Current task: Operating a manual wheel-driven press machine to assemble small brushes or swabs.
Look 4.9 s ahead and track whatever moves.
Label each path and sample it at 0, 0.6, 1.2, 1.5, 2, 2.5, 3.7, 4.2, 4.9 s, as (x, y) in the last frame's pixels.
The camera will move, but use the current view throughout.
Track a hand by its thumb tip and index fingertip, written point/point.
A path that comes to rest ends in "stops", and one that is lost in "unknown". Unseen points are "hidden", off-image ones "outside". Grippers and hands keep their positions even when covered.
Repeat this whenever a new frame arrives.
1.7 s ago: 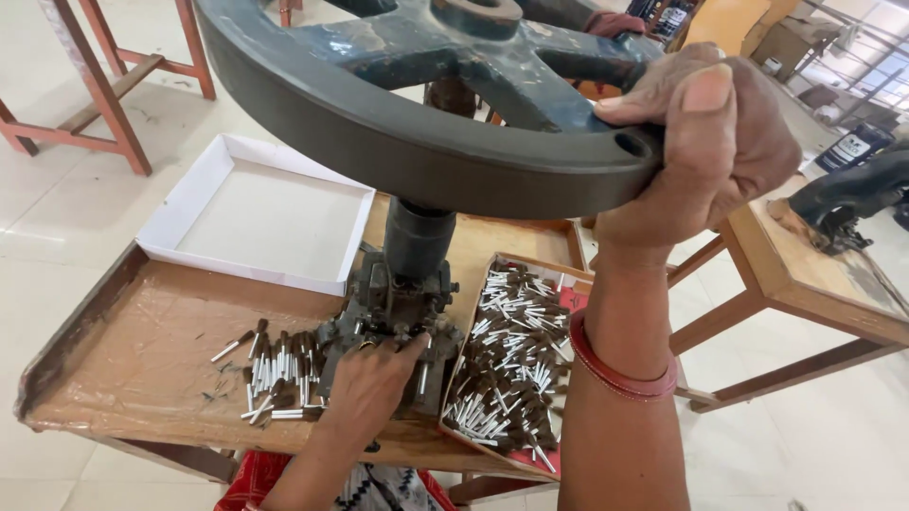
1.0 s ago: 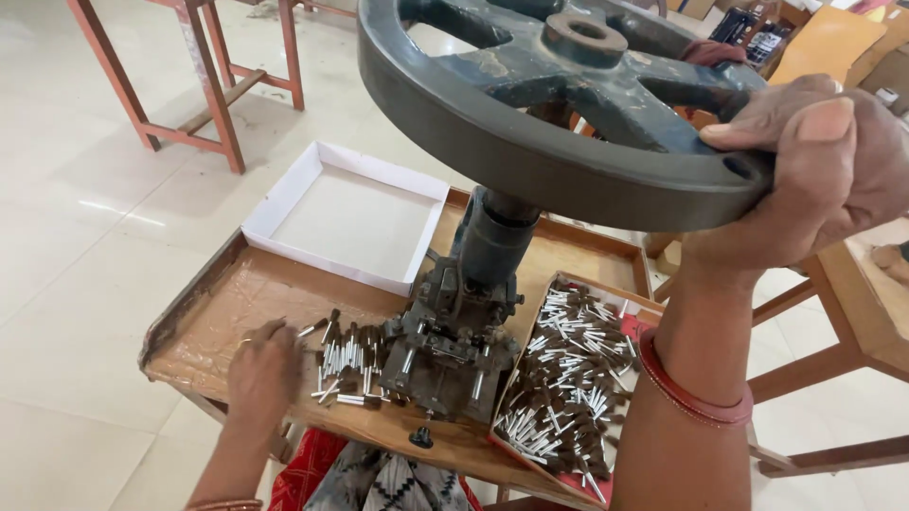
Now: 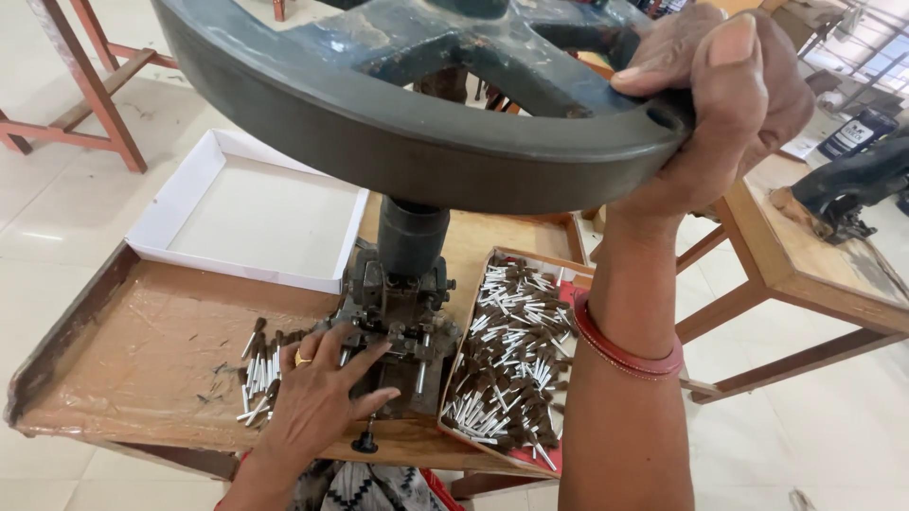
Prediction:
small brush with white stem: (253, 336) (253, 336) (250, 339) (290, 334) hidden hidden hidden hidden hidden
left hand: (396, 399)/(381, 341) (391, 367)/(388, 346) (244, 353)/(238, 355) (281, 356)/(274, 345) (398, 384)/(373, 329) (395, 371)/(384, 343) (238, 394)/(242, 370) (385, 357)/(374, 346) (392, 389)/(386, 342)
right hand: (752, 51)/(659, 88) (548, 122)/(509, 141) (706, 86)/(629, 116) (727, 76)/(658, 96) (741, 55)/(644, 104) (285, 72)/(352, 150) (697, 77)/(624, 114) (734, 71)/(643, 102) (736, 64)/(642, 114)

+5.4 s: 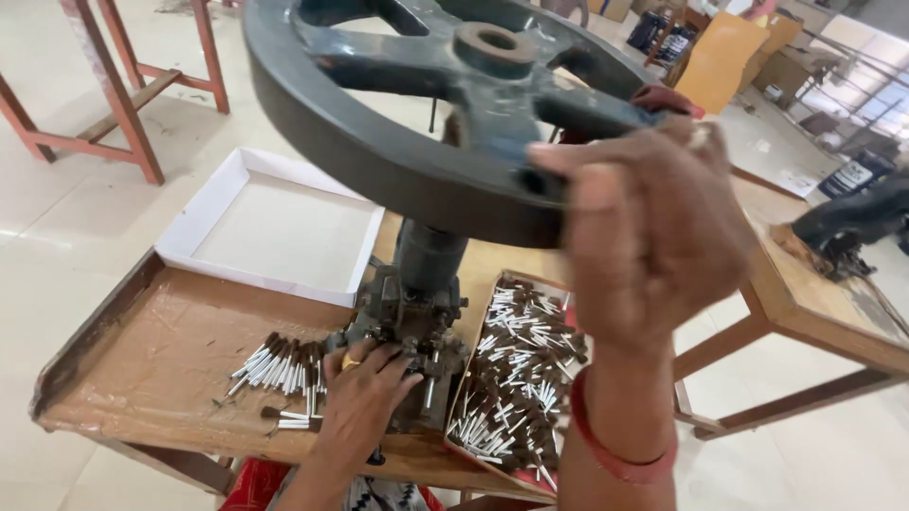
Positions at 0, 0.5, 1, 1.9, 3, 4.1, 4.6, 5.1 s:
large dark metal press flywheel: (480, 92) (513, 84) (502, 87) (501, 108) (509, 93) (506, 97) (517, 91) (507, 96)
small brush with white stem: hidden hidden (295, 319) (295, 319) (378, 354) hidden hidden hidden
left hand: (414, 374)/(407, 354) (311, 362)/(305, 360) (374, 368)/(371, 361) (419, 383)/(410, 362) (361, 365)/(361, 354) (425, 374)/(415, 353) (318, 350)/(306, 360) (386, 371)/(385, 362)
right hand: (597, 156)/(559, 160) (735, 118)/(661, 147) (762, 112)/(689, 139) (445, 130)/(468, 174) (779, 117)/(703, 149) (614, 146)/(577, 173) (749, 124)/(676, 153) (769, 124)/(695, 146)

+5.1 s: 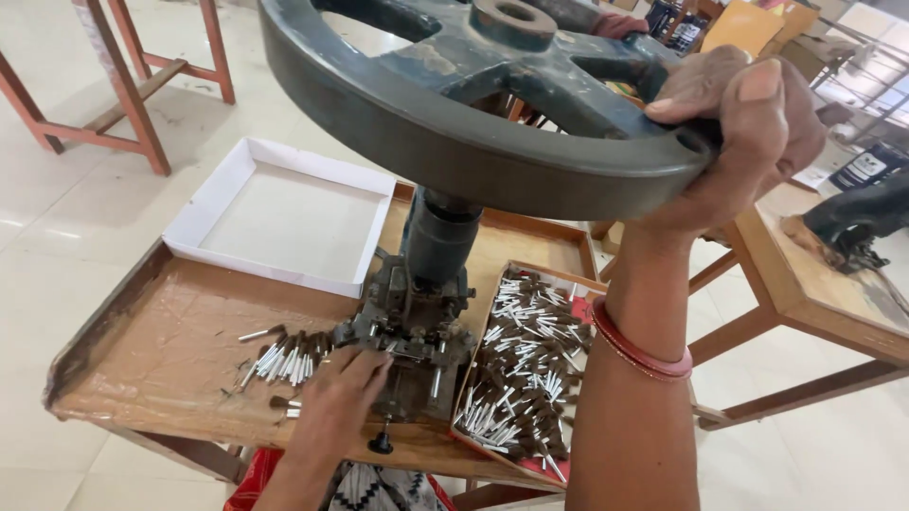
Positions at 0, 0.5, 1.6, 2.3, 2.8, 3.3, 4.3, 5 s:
large dark metal press flywheel: (497, 68) (492, 62) (492, 46) (501, 61) (477, 59) (493, 54) (503, 71) (495, 69)
small brush with white stem: (261, 334) (261, 334) (261, 334) (265, 327) (385, 345) hidden hidden hidden
left hand: (378, 362)/(377, 353) (419, 393)/(401, 339) (425, 363)/(438, 344) (244, 354)/(249, 341) (373, 354)/(369, 347) (413, 389)/(402, 336) (382, 376)/(368, 380) (410, 350)/(397, 343)
right hand: (780, 92)/(698, 120) (780, 86)/(688, 123) (726, 108)/(647, 132) (769, 77)/(702, 117) (760, 75)/(673, 114) (781, 73)/(680, 119) (741, 97)/(681, 116) (764, 100)/(686, 122)

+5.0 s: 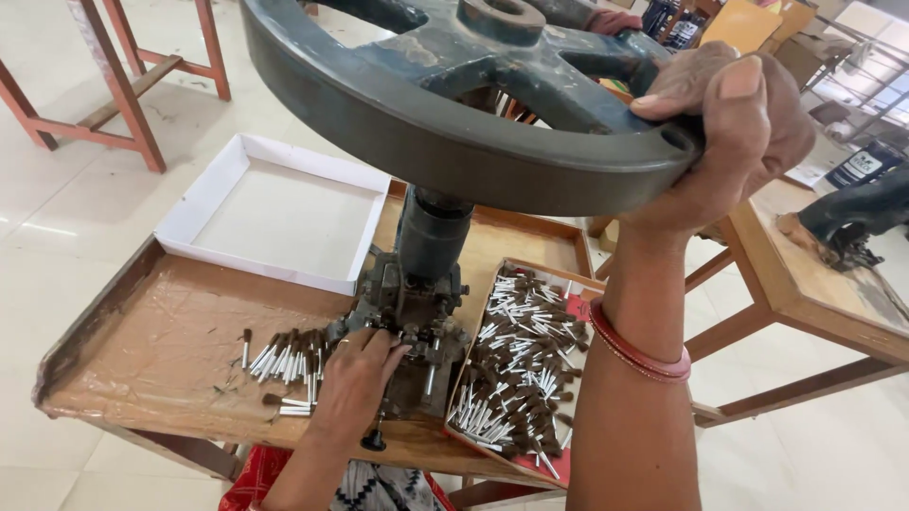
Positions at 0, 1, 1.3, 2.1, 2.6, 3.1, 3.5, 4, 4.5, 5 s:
large dark metal press flywheel: (483, 64) (461, 67) (490, 81) (475, 58) (467, 57) (453, 79) (519, 81) (523, 83) (475, 58) (478, 59)
left hand: (401, 351)/(388, 344) (411, 374)/(416, 356) (398, 381)/(388, 383) (356, 360)/(353, 352) (404, 395)/(392, 338) (406, 372)/(397, 352) (450, 392)/(465, 375) (251, 365)/(248, 353) (409, 355)/(389, 338) (400, 388)/(392, 341)
right hand: (753, 95)/(675, 118) (694, 112)/(623, 151) (686, 98)/(628, 136) (742, 89)/(664, 125) (747, 92)/(660, 124) (440, 119)/(450, 154) (730, 101)/(668, 137) (750, 97)/(703, 120) (742, 85)/(650, 122) (745, 88)/(658, 135)

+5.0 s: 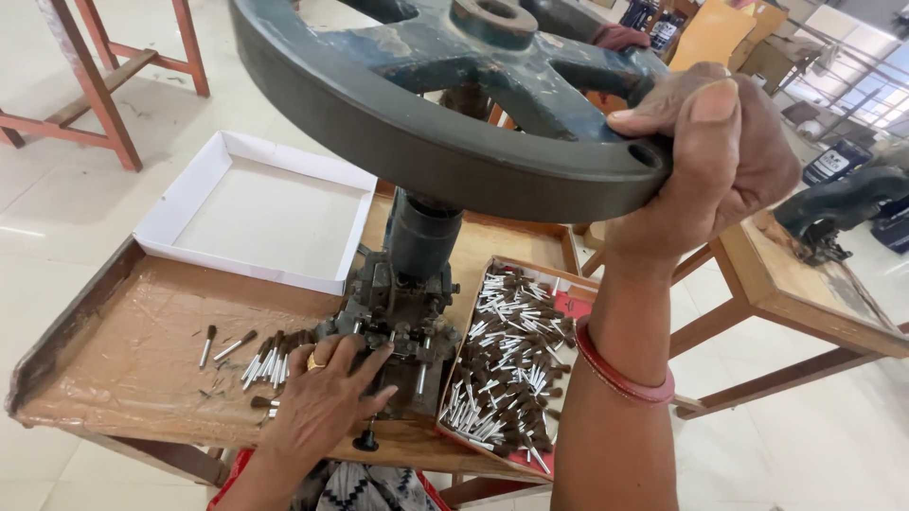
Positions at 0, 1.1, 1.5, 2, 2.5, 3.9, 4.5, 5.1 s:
large dark metal press flywheel: (472, 67) (480, 71) (472, 70) (465, 77) (470, 81) (471, 74) (476, 79) (505, 69)
small brush with white stem: (234, 345) (234, 358) (384, 347) hidden hidden hidden hidden hidden
left hand: (393, 392)/(385, 345) (221, 374)/(218, 372) (383, 356)/(375, 350) (400, 400)/(391, 348) (402, 369)/(397, 348) (403, 398)/(387, 348) (419, 374)/(443, 358) (253, 375)/(248, 362)
right hand: (729, 98)/(646, 142) (689, 110)/(654, 112) (727, 115)/(668, 114) (716, 130)/(660, 129) (629, 125)/(575, 153) (736, 99)/(656, 134) (731, 105)/(669, 151) (750, 98)/(701, 127)

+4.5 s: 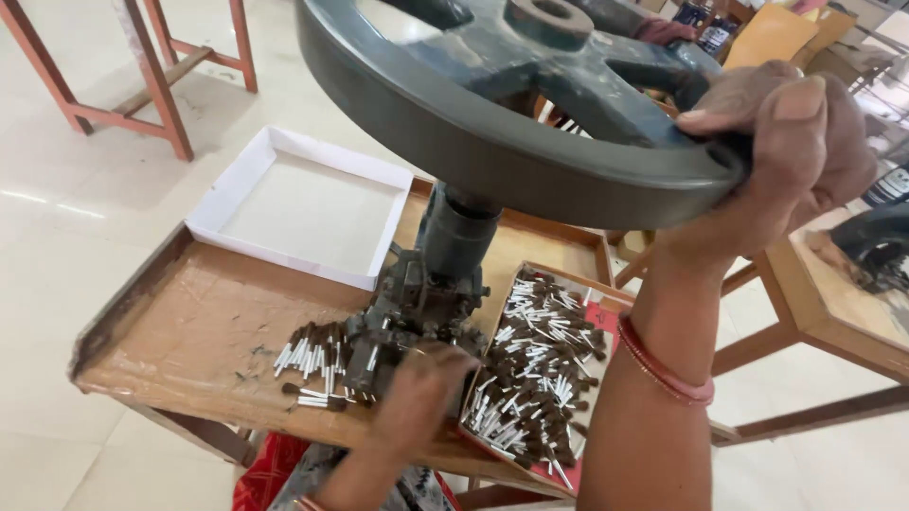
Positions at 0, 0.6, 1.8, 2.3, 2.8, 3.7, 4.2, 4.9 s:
large dark metal press flywheel: (528, 68) (559, 58) (523, 71) (536, 60) (537, 67) (535, 59) (523, 57) (535, 65)
left hand: (447, 367)/(471, 353) (286, 357)/(283, 344) (430, 368)/(419, 347) (479, 386)/(476, 363) (271, 362)/(269, 358) (424, 378)/(417, 337) (436, 361)/(445, 347) (286, 352)/(278, 346)
right hand: (814, 97)/(735, 148) (834, 91)/(772, 123) (528, 87)/(531, 175) (812, 83)/(733, 128) (818, 85)/(764, 116) (788, 92)/(697, 144) (781, 111)/(701, 150) (800, 97)/(725, 123)

